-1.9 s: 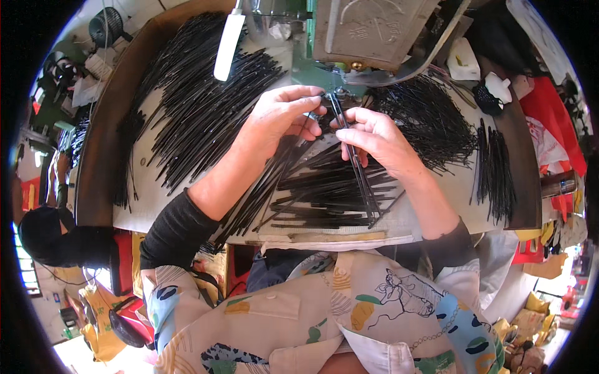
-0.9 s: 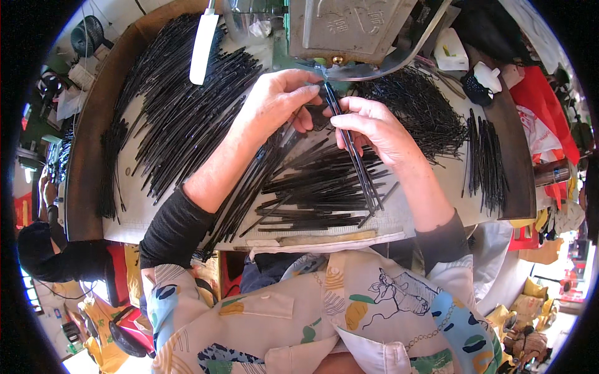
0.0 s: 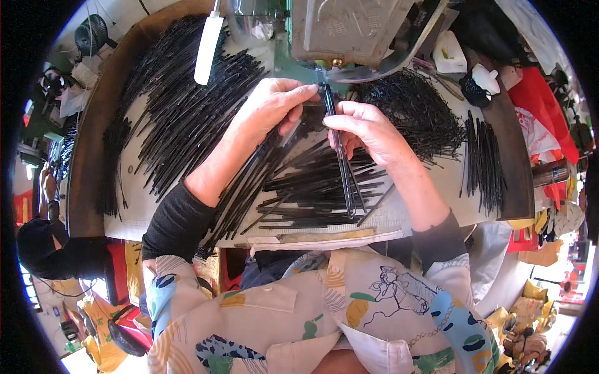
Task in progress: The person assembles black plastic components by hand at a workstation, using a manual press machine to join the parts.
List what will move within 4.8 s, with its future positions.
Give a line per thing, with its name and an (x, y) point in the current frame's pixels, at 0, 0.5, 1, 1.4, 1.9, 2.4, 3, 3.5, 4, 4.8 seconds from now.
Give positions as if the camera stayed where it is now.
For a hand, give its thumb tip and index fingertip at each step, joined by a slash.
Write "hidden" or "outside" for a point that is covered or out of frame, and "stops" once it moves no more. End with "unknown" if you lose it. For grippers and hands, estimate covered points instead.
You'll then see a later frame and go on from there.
folded black rib assembly: (342, 152) (345, 153) (343, 152) (342, 149) (338, 151) (339, 153) (361, 145) (430, 147) (469, 159) hidden
thin black rod: (279, 165) (290, 164) (284, 168) (287, 165) (293, 163) (289, 162) (338, 175) (434, 173) hidden hidden
left hand: (316, 89)/(315, 104) (318, 92)/(324, 101) (318, 91)/(320, 101) (317, 90)/(321, 101) (320, 90)/(321, 108) (319, 90)/(316, 111) (323, 94)/(318, 109) (328, 111)/(321, 119) (312, 146)/(306, 140) (312, 145)/(304, 138)
right hand: (329, 118)/(332, 129) (330, 109)/(327, 118) (330, 107)/(325, 116) (330, 105)/(326, 114) (326, 105)/(323, 114) (327, 104)/(323, 111) (335, 107)/(328, 124) (423, 121)/(410, 127) (462, 134)/(467, 122) (410, 119)/(412, 105)

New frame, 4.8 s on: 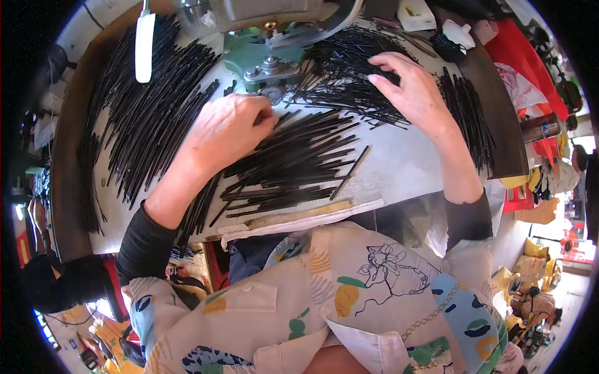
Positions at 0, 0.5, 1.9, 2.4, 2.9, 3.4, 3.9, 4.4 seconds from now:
thin black wire link: hidden hidden hidden (361, 69) (374, 63) (334, 81) (297, 93) (295, 97)
short black strut: hidden hidden hidden hidden hidden (258, 132) (264, 127) (260, 116)
left hand: (269, 121)/(261, 116) (267, 123)/(264, 117) (274, 117)/(271, 110) (275, 110)/(273, 109) (277, 112)/(275, 108) (278, 111)/(280, 106) (276, 108)/(281, 103) (276, 101)/(280, 105)
right hand: (375, 78)/(376, 64) (360, 73)/(362, 68) (350, 69)/(354, 65) (360, 70)/(361, 67) (374, 64)/(373, 57) (339, 81)/(343, 80) (298, 93)/(298, 89) (297, 95)/(298, 95)

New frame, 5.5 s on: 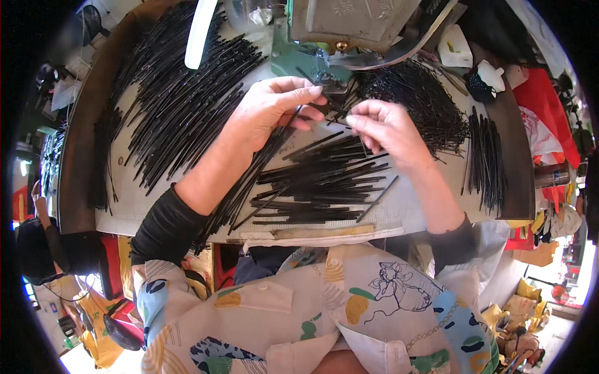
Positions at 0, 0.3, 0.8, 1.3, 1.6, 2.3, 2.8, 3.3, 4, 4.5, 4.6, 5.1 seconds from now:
thin black wire link: (341, 118) (325, 137) (332, 99) (330, 94) (330, 92) (329, 81) (334, 77) (341, 86) (374, 76) (367, 75) (365, 77) (361, 78)
short black strut: (314, 86) (314, 100) (298, 107) (298, 106) (298, 104) (292, 92) (294, 92) (305, 117) (371, 109) (368, 116) stops
left hand: (317, 90)/(319, 93) (314, 88)/(314, 94) (312, 91)/(310, 101) (311, 92)/(310, 97) (312, 90)/(312, 94) (311, 75)/(310, 80) (311, 75)/(311, 79) (326, 94)/(325, 99) (259, 95)/(255, 89) (239, 101)/(233, 101) (242, 103)/(236, 105) (242, 105)/(236, 102)
right hand: (352, 118)/(350, 120) (332, 136)/(331, 136) (336, 109)/(335, 114) (332, 103)/(335, 109) (332, 100)/(335, 105) (330, 85)/(332, 91) (344, 82)/(340, 85) (362, 79)/(347, 80) (388, 69)/(375, 66) (378, 72)/(366, 71) (376, 73)/(362, 71) (370, 75)/(354, 72)

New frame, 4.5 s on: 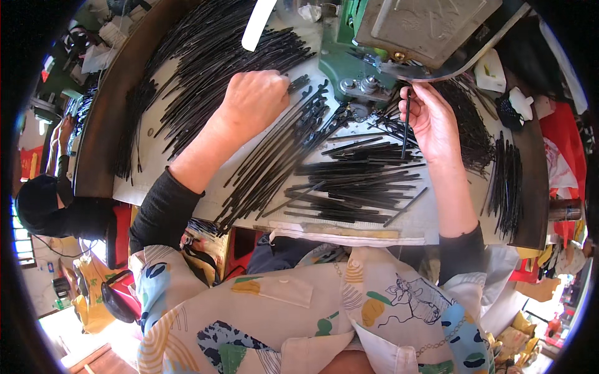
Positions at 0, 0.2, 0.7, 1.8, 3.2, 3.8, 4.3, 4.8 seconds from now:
thin black wire link: (410, 87) (409, 88) (405, 89) (379, 96) (380, 99) (378, 97) (375, 99) (374, 103)
short black strut: (406, 126) (406, 128) (404, 130) (393, 163) (393, 162) (394, 163) (383, 148) (359, 124)
long black channel rib: hidden hidden (287, 92) (317, 105) (323, 104) (323, 105) (325, 107) (341, 117)
left hand: (283, 92)/(277, 90) (287, 93)/(280, 95) (287, 96)/(281, 91) (346, 92)/(339, 88) (348, 96)/(342, 89) (353, 99)/(346, 104) (354, 95)/(352, 104) (357, 118)/(344, 127)
right hand: (422, 86)/(410, 83) (419, 86)/(406, 82) (414, 87)/(399, 82) (379, 112)/(367, 109) (380, 113)/(367, 111) (380, 115)/(366, 112) (372, 122)/(355, 120) (370, 125)/(362, 131)

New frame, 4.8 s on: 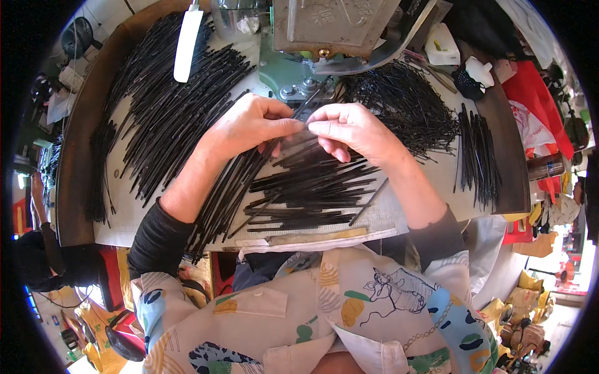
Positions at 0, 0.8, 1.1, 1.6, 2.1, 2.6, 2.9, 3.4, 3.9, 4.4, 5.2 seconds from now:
long black channel rib: (285, 126) (301, 115) (298, 85) (297, 81) (302, 78) (308, 85) (305, 90) (304, 91) (300, 96) (304, 115) (333, 155)
left hand: (300, 124)/(291, 135) (304, 121)/(296, 135) (283, 85)/(278, 102) (291, 77)/(289, 89) (294, 77)/(293, 88) (288, 85)/(286, 96) (283, 90)/(278, 103) (279, 91)/(270, 106) (275, 94)/(271, 106) (296, 105)/(292, 116) (286, 113)/(279, 118)
right hand: (315, 128)/(309, 135) (333, 100)/(318, 101) (351, 82)/(340, 82) (354, 76)/(345, 77) (360, 78)/(347, 76) (355, 83)/(346, 76) (348, 89)/(342, 77) (352, 86)/(344, 75) (351, 90)/(348, 77) (323, 127)/(326, 114) (325, 144)/(311, 131)

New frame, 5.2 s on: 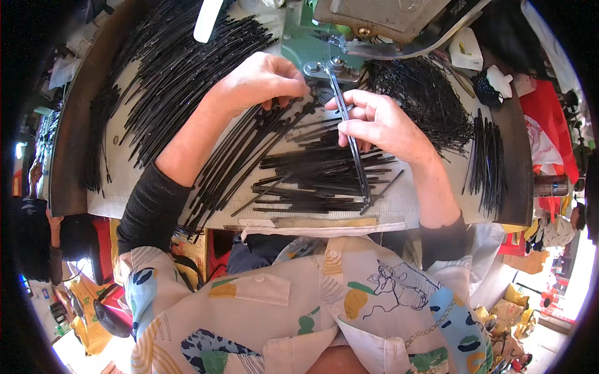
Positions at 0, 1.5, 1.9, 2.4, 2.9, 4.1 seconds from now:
thin black rod: hidden (265, 164) (262, 157) (260, 152) (260, 151) (272, 152)
left hand: (306, 90)/(297, 94) (308, 95)/(302, 85) (313, 95)/(304, 84) (309, 79)/(310, 87) (315, 79)/(315, 82) (322, 67)/(327, 61)

